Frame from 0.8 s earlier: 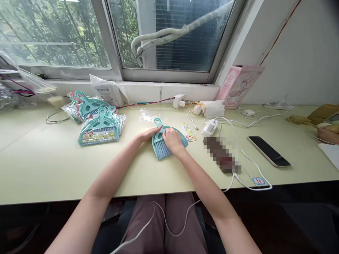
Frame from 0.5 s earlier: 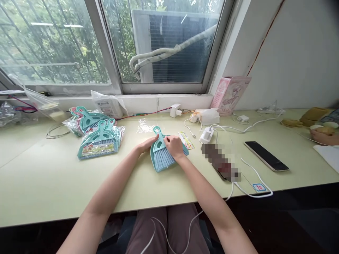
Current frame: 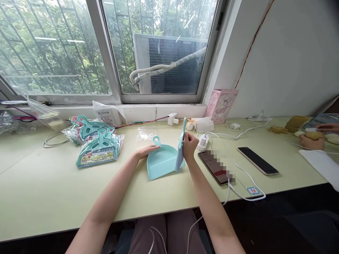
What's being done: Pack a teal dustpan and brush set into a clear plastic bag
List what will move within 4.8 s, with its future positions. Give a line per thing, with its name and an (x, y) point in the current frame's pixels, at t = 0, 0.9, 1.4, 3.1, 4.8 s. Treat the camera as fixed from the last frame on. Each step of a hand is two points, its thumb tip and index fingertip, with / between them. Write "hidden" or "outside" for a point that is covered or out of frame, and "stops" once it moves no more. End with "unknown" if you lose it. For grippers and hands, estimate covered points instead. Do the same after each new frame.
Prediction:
teal dustpan: (162, 161) (153, 163) (147, 157) (161, 150) (145, 137)
teal hand brush: (181, 147) (176, 156) (174, 153) (161, 152) (147, 138)
colorful label card: (184, 147) (184, 147) (184, 147) (184, 147) (171, 161)
left hand: (161, 147)/(161, 150) (149, 155)/(144, 156) (142, 144)/(145, 143) (154, 142)/(154, 141) (144, 139)/(139, 135)
right hand: (187, 132)/(185, 142) (176, 146)/(178, 145) (176, 142)/(176, 141) unknown

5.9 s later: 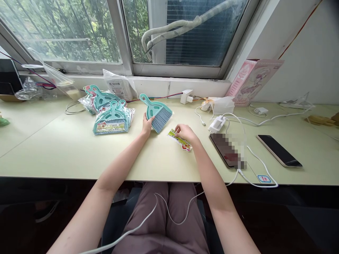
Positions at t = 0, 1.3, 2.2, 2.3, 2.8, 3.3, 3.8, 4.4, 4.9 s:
teal dustpan: (158, 114) (167, 115) (171, 116) (175, 114) (183, 114) (176, 118) (175, 124) (170, 123) (174, 119)
teal hand brush: (159, 115) (166, 113) (170, 113) (174, 112) (182, 112) (175, 117) (173, 123) (169, 122) (173, 118)
colorful label card: (180, 140) (172, 123) (176, 120) (179, 119) (187, 118) (183, 121) (181, 126) (178, 125) (181, 122)
clear plastic bag: (152, 109) (152, 109) (152, 109) (152, 109) (146, 117) (150, 118) (146, 118) (150, 107) (148, 105)
left hand: (154, 116)/(151, 111) (166, 125)/(158, 108) (156, 114)/(157, 109) (158, 117)/(156, 110) (144, 116)/(140, 109) (160, 124)/(161, 126) (155, 124)/(153, 123) (154, 117)/(158, 115) (150, 117)/(156, 112)
right hand: (176, 136)/(175, 132) (178, 120)/(188, 116) (177, 121)/(179, 120) (180, 120)/(182, 118) (186, 120)/(188, 119) (182, 122)/(184, 120) (181, 125)/(182, 123) (177, 125)/(179, 122) (180, 122)/(182, 120)

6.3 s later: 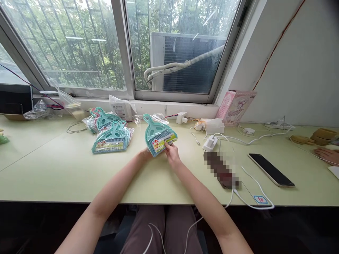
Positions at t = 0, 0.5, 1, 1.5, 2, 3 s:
teal dustpan: (159, 137) (171, 134) (172, 133) (171, 133) (164, 132) (170, 135)
teal hand brush: (158, 134) (170, 132) (171, 131) (170, 131) (164, 130) (169, 132)
colorful label card: (164, 142) (173, 140) (175, 140) (173, 140) (171, 139) (174, 139)
right hand: (164, 141)/(166, 140) (173, 140)/(175, 140) (176, 140)/(177, 139) (174, 140)/(176, 139) (169, 139)/(171, 138) (172, 140)/(177, 138)

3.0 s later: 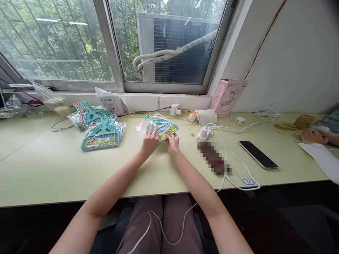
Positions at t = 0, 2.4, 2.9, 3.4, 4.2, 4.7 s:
teal dustpan: (163, 128) (148, 131) (140, 141) (149, 129) (167, 123) (168, 124)
teal hand brush: (162, 126) (146, 128) (138, 140) (147, 127) (166, 121) (167, 122)
colorful label card: (167, 133) (155, 136) (149, 145) (156, 136) (169, 131) (169, 132)
clear plastic bag: (154, 127) (149, 128) (141, 136) (149, 127) (167, 124) (168, 124)
right hand: (165, 134)/(170, 132) (155, 135)/(157, 133) (149, 141)/(150, 138) (158, 134)/(160, 131) (180, 127)/(175, 127) (180, 129)/(175, 129)

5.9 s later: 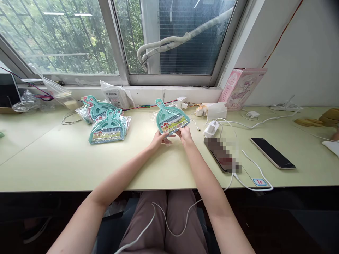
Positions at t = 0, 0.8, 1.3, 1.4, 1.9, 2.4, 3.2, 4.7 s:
teal dustpan: (171, 119) (155, 127) (168, 117) (172, 117) (170, 118) (169, 120) (157, 120) (170, 120)
teal hand brush: (170, 116) (153, 125) (167, 115) (171, 115) (169, 116) (168, 118) (157, 118) (170, 118)
colorful label card: (174, 125) (161, 132) (171, 124) (174, 124) (173, 124) (172, 126) (158, 125) (170, 127)
clear plastic bag: (171, 119) (155, 127) (168, 118) (172, 118) (170, 120) (170, 121) (156, 122) (170, 122)
left hand: (171, 132)/(170, 129) (148, 119)/(160, 120) (151, 118)/(166, 121) (159, 122)/(168, 123) (167, 130)/(167, 127) (166, 131)/(166, 128) (150, 129)/(152, 125) (164, 139)/(167, 125)
right hand: (176, 125)/(178, 120) (165, 128)/(167, 126) (174, 123)/(175, 121) (177, 123)/(178, 120) (176, 124)/(178, 121) (175, 126)/(176, 123) (173, 125)/(171, 122) (178, 125)/(180, 125)

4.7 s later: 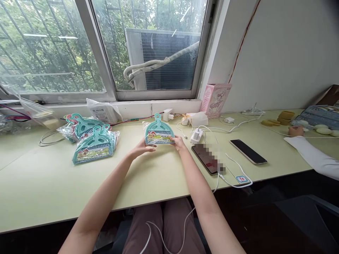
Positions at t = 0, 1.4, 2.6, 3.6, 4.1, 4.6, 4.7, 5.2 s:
teal dustpan: (159, 132) (155, 133) (150, 137) (147, 135) (148, 133) (144, 134) (141, 130) (88, 152)
teal hand brush: (159, 130) (155, 131) (150, 135) (147, 133) (148, 131) (144, 132) (140, 128) (86, 149)
colorful label card: (159, 138) (156, 139) (152, 143) (148, 142) (148, 141) (145, 142) (140, 137) (92, 160)
clear plastic bag: (159, 133) (155, 134) (150, 139) (148, 137) (148, 135) (145, 136) (141, 132) (89, 153)
left hand: (154, 150)/(156, 136) (148, 136)/(150, 138) (144, 137)/(139, 133) (136, 137)/(128, 131) (135, 137)/(129, 129) (130, 136)/(123, 130) (125, 134)/(116, 129) (70, 161)/(61, 158)
right hand: (167, 136)/(169, 136) (161, 138)/(165, 135) (162, 134)/(160, 137) (156, 138)/(158, 137) (159, 138)/(158, 139) (155, 140)/(156, 140) (153, 141)/(154, 137) (146, 151)/(144, 142)

